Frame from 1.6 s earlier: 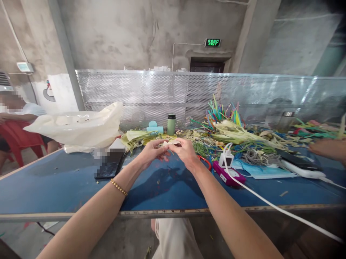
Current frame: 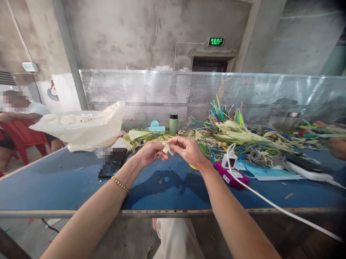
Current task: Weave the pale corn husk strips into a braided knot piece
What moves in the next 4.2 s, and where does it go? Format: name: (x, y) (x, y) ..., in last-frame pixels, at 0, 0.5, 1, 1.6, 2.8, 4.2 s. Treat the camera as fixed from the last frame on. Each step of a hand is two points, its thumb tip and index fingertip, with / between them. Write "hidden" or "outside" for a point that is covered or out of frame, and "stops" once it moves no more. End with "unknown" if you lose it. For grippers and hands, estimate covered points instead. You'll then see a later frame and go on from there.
left hand: (167, 148)/(168, 149) (167, 150)/(168, 151) (171, 148)/(170, 151) (173, 148)/(172, 148) (174, 152)/(170, 151) (175, 152)/(170, 152)
right hand: (170, 145)/(168, 145) (167, 149)/(167, 151) (169, 145)/(173, 151) (172, 144)/(172, 147) (173, 150)/(172, 153) (171, 148)/(170, 151)

